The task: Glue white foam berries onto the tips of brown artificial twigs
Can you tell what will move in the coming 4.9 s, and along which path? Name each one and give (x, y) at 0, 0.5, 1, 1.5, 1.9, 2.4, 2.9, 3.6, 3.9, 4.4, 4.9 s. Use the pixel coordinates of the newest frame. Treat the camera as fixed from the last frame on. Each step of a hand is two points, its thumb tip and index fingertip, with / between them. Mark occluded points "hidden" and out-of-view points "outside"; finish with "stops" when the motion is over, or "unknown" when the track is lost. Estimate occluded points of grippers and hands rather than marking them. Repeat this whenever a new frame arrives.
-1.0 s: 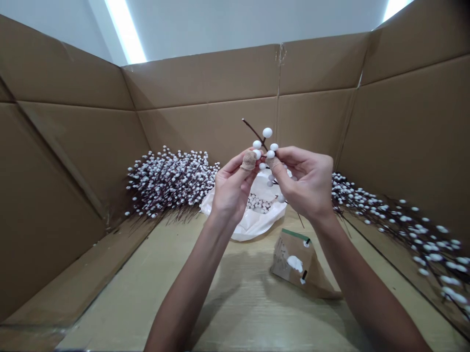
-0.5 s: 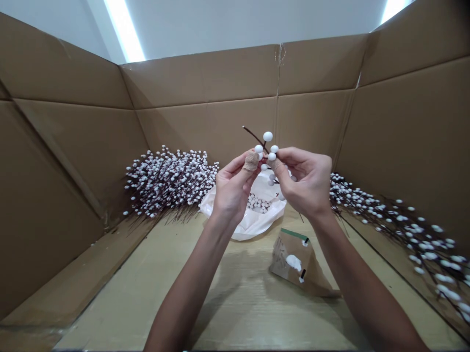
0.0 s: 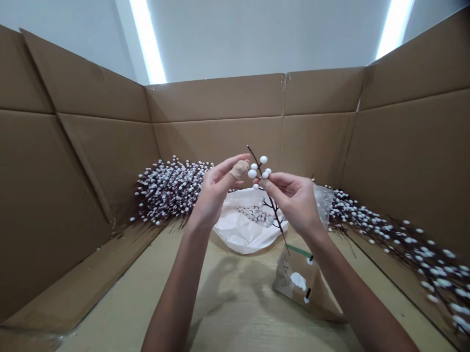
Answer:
brown twig with white berries: (269, 195) (256, 203) (215, 207) (218, 211) (220, 219) (219, 228) (232, 230) (239, 233) (238, 234) (235, 237) (233, 235)
white foam berry: hidden hidden hidden hidden hidden hidden (275, 177) (276, 184) (275, 187) (269, 186) (263, 189)
left hand: (246, 166)/(252, 157) (247, 165)/(248, 164) (219, 160)/(221, 163) (226, 167)/(228, 166) (234, 173)/(236, 172) (246, 190)/(248, 190) (261, 198)/(264, 198) (271, 203)/(273, 203) (272, 203)/(274, 205) (267, 198)/(274, 197) (262, 197)/(270, 196)
right hand: (260, 182)/(257, 183) (248, 192)/(244, 190) (256, 202)/(258, 200) unknown

